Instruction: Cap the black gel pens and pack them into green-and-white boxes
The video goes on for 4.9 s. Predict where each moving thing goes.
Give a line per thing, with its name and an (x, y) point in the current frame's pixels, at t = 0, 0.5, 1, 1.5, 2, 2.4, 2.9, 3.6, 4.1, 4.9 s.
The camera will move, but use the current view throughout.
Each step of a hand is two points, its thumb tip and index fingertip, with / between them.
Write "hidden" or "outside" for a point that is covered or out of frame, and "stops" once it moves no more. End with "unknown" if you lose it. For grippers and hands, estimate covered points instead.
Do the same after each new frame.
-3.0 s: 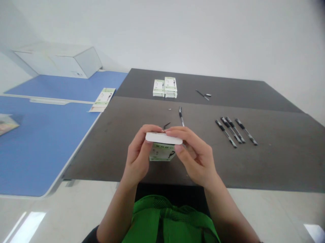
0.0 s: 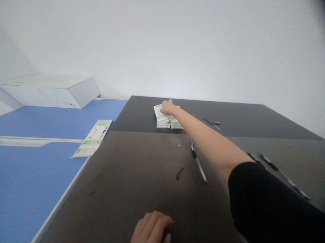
green-and-white pen box: (95, 136) (95, 136) (85, 126) (172, 196) (179, 215) (175, 219) (166, 221) (165, 225) (152, 235) (154, 223)
right hand: (157, 110)/(160, 106) (160, 113)/(157, 105) (193, 135)/(183, 135) outside/(179, 202) outside/(196, 241) outside/(184, 232) outside outside/(182, 242) outside outside

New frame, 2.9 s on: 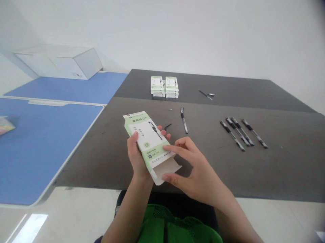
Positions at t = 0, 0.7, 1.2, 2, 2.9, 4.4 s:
green-and-white pen box: (149, 142) (148, 145) (143, 158) (145, 154) (144, 152) (173, 178)
left hand: (138, 132)/(153, 126) (140, 136)/(151, 127) (135, 147)/(124, 137) (136, 179)/(145, 163) (136, 189)/(148, 165) (172, 185)/(169, 152)
right hand: (163, 175)/(161, 149) (163, 170)/(157, 150) (164, 179)/(153, 164) (157, 194)/(147, 165) (155, 176)/(146, 165) (177, 168)/(166, 151)

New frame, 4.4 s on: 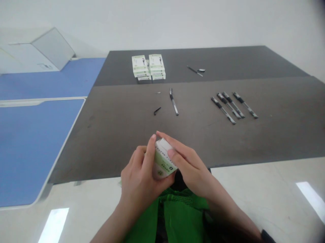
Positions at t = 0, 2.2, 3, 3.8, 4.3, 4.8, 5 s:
green-and-white pen box: (164, 159) hidden (116, 126) stops
black gel pen: (174, 103) (174, 103) (184, 110) (192, 98) (192, 100) (186, 112) (182, 109)
pen cap: (171, 92) (171, 92) (171, 92) (172, 88) (176, 94) (173, 107) hidden
right hand: (165, 149)/(154, 135) (159, 127)/(155, 125) (184, 112)/(188, 119) (196, 100)/(192, 104) (197, 101)/(189, 104) (188, 117)/(179, 115) (181, 110)/(175, 106)

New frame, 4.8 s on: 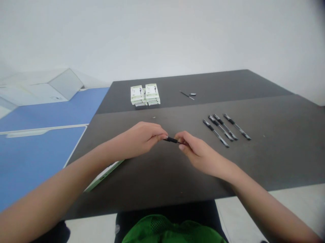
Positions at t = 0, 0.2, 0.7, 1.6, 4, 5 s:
green-and-white pen box: (104, 173) (104, 173) (111, 158) (135, 176) (114, 194) (115, 196)
black gel pen: (178, 141) (172, 141) (188, 144) (123, 153) (126, 225) (117, 226)
left hand: (166, 138)/(168, 143) (172, 135)/(175, 123) (129, 161)/(122, 140) (148, 177)/(126, 154) (146, 186)/(105, 186) (141, 217)/(103, 172)
right hand: (180, 146)/(172, 144) (171, 141)/(166, 137) (188, 132)/(186, 126) (163, 90)/(167, 114) (174, 200)/(149, 209) (158, 222)/(128, 206)

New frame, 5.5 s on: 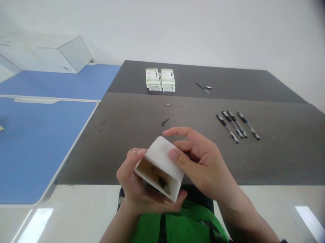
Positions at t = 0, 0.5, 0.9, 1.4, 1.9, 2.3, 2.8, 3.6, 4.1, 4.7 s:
green-and-white pen box: (159, 172) (154, 179) (151, 184) (148, 168) (139, 157) (135, 140) (146, 134) (140, 133) (136, 136) (136, 136)
black gel pen: (163, 183) hidden hidden hidden hidden hidden hidden (195, 141) (167, 145) (177, 155)
pen cap: hidden hidden hidden hidden hidden hidden (196, 130) (196, 130) (190, 129) (202, 130)
right hand: (167, 154)/(160, 144) (181, 180)/(185, 193) (181, 205)/(183, 216) (187, 177)/(188, 183) (174, 153)/(175, 157) (195, 139)/(184, 129) (173, 139)/(166, 132) (203, 137)/(201, 139) (188, 128)/(189, 126) (200, 129)/(197, 126)

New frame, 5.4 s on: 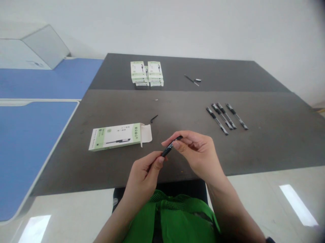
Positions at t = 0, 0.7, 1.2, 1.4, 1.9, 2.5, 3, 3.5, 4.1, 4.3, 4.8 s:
green-and-white pen box: (118, 136) (123, 136) (138, 147) (139, 145) (171, 147) (174, 143) (173, 138) (168, 146) (172, 143) (169, 141) (164, 142)
black gel pen: (163, 155) (167, 117) (139, 128) (135, 130) (167, 132) (167, 128) (165, 128) (167, 130) (168, 133) (167, 132) (161, 133)
pen cap: (176, 141) (185, 105) (144, 117) hidden hidden hidden hidden hidden hidden hidden hidden
bunch of three black gel pens: (220, 119) (220, 119) (220, 119) (220, 119) (220, 119) (221, 112) (283, 67) (203, 101) (179, 134) (177, 132) (172, 132)
pair of black gel pens: (232, 116) (232, 116) (232, 116) (232, 116) (232, 116) (232, 116) (232, 116) (232, 116) (232, 116) (226, 111) (263, 104)
left hand: (164, 157)/(169, 162) (133, 146)/(124, 124) (151, 156)/(132, 136) (155, 155)/(136, 136) (174, 161)/(164, 138) (179, 155)/(166, 137) (172, 147)/(164, 136) (172, 154)/(161, 141) (174, 151)/(162, 141) (174, 148)/(161, 139) (170, 147)/(158, 140)
right hand: (170, 141)/(168, 143) (175, 108)/(182, 105) (138, 120)/(133, 114) (149, 121)/(134, 113) (223, 115)/(221, 118) (215, 112)/(219, 111) (243, 79)/(268, 46) (184, 120)/(194, 68) (235, 106)/(242, 107) (214, 112)/(219, 110) (242, 101)/(241, 98)

